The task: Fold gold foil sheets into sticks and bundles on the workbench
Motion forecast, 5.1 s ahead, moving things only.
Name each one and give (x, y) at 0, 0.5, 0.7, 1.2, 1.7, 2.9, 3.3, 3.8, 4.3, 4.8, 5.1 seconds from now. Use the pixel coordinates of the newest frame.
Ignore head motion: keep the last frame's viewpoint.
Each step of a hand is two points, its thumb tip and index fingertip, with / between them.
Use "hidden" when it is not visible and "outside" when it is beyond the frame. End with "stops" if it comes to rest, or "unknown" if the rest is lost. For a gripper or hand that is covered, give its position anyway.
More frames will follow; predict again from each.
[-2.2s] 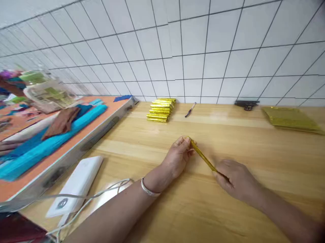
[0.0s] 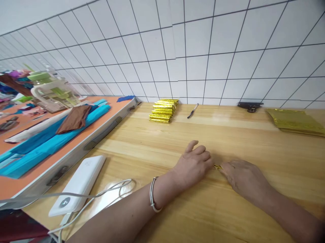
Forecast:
folded gold foil strip: (215, 166) (217, 170) (214, 167) (213, 162) (213, 159) (195, 132) (212, 159) (217, 168) stops
left hand: (209, 162)/(210, 165) (209, 165)/(209, 169) (204, 161)/(203, 167) (198, 157)/(199, 160) (196, 157)/(203, 155) (181, 135)/(181, 141) (203, 160)/(202, 161) (210, 172)/(213, 170) (208, 168)/(208, 169) (215, 174)/(213, 171) (211, 170)/(210, 170)
right hand: (226, 168)/(230, 176) (227, 172)/(229, 181) (226, 170)/(230, 180) (227, 169)/(234, 176) (229, 166)/(229, 169) (237, 159)/(243, 166) (223, 166)/(221, 158) (227, 170)/(227, 180) (225, 170)/(226, 178) (228, 171)/(227, 180) (226, 171)/(227, 181)

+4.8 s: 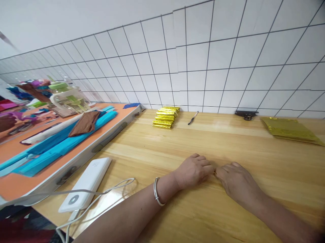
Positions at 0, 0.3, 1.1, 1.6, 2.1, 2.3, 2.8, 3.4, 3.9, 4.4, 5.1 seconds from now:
folded gold foil strip: (214, 172) (213, 171) (211, 166) (211, 165) (210, 161) (210, 160) (210, 157) (209, 163) (208, 160) (209, 156) (213, 163)
left hand: (211, 176)/(210, 173) (208, 172)/(208, 172) (201, 166)/(198, 166) (197, 161)/(198, 162) (194, 159)/(201, 158) (191, 157)/(200, 157) (195, 150)/(195, 151) (194, 150)/(193, 149) (193, 146)/(191, 147) (192, 148)/(191, 150) (205, 163)/(204, 165)
right hand: (224, 173)/(223, 182) (222, 173)/(223, 182) (224, 172)/(228, 179) (225, 172)/(229, 178) (226, 170)/(221, 169) (226, 170)/(219, 165) (225, 168)/(227, 173) (222, 175)/(231, 184) (223, 173)/(231, 182) (228, 165)/(233, 172) (220, 168)/(218, 163)

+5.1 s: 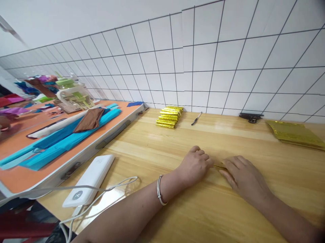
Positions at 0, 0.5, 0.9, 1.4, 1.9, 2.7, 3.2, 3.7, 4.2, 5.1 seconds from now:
folded gold foil strip: (217, 165) (218, 166) (215, 160) (215, 159) (216, 155) (215, 158) (216, 158) (223, 159) (226, 163) (227, 167)
left hand: (209, 165)/(208, 167) (211, 166)/(210, 168) (200, 159)/(204, 159) (198, 155)/(201, 158) (205, 152)/(206, 149) (208, 159)/(207, 147) (208, 158)/(209, 155) (210, 162)/(209, 161) (217, 171)/(214, 169) (221, 180)/(224, 175)
right hand: (224, 171)/(223, 166) (229, 171)/(226, 173) (233, 168)/(228, 164) (234, 167)/(226, 162) (232, 167)/(226, 155) (232, 161)/(227, 160) (234, 160)/(229, 155) (236, 160)/(236, 148) (233, 160)/(236, 146) (228, 167)/(237, 147)

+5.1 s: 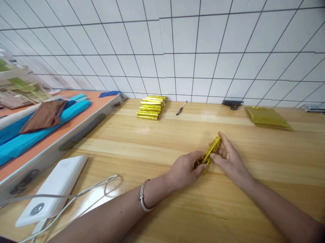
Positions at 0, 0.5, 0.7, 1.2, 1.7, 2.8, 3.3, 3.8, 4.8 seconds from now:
folded gold foil strip: (210, 153) (211, 157) (211, 159) (210, 159) (207, 166) (209, 166) (208, 166) (208, 165) (206, 158)
left hand: (205, 166)/(207, 161) (205, 165)/(208, 165) (206, 166)/(206, 167) (206, 160)/(204, 154) (202, 153)/(201, 144) (202, 151)/(203, 146) (200, 150)/(199, 146) (201, 150)/(196, 148) (198, 149)/(199, 144)
right hand: (211, 153)/(220, 133) (211, 157)/(221, 134) (211, 158)/(219, 135) (211, 158)/(212, 137) (209, 164)/(206, 142) (208, 160)/(206, 143) (208, 161)/(206, 143) (208, 161)/(205, 144) (206, 164)/(202, 146)

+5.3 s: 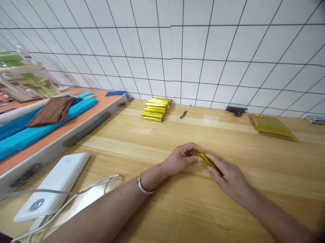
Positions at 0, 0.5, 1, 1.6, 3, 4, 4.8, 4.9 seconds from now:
folded gold foil strip: (209, 161) (209, 146) (214, 150) (216, 153) (224, 153) (224, 152) (222, 154) (222, 154)
left hand: (204, 160)/(204, 153) (194, 144)/(191, 142) (199, 151)/(195, 149) (201, 163)/(199, 160) (222, 158)/(220, 156) (217, 156)/(227, 150) (213, 152)/(220, 147) (215, 152)/(221, 149)
right hand: (212, 168)/(205, 154) (223, 154)/(229, 140) (230, 150)/(239, 147) (232, 153)/(237, 146) (232, 158)/(233, 155) (234, 160)/(234, 156) (229, 157)/(230, 153) (229, 158)/(230, 152)

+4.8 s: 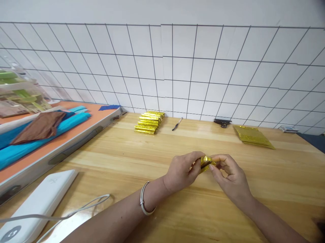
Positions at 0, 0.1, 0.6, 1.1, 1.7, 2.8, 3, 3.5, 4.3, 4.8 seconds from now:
folded gold foil strip: (206, 163) (206, 164) (207, 167) (209, 170) (210, 169) (208, 168) (206, 167) (202, 175) (206, 171) (208, 172)
left hand: (198, 162)/(204, 157) (199, 162)/(205, 159) (205, 166)/(206, 163) (204, 170)/(206, 168) (206, 171)/(207, 171) (204, 169)/(207, 166) (202, 166)/(204, 165) (201, 163)/(203, 165) (202, 168)/(204, 168) (201, 167)/(202, 170)
right hand: (212, 166)/(212, 162) (212, 167)/(212, 162) (213, 168)/(210, 165) (213, 170)/(212, 167) (214, 169)/(213, 169) (213, 169)/(210, 167) (212, 170)/(208, 166) (210, 170)/(205, 160) (212, 166)/(207, 163) (210, 168)/(209, 167)

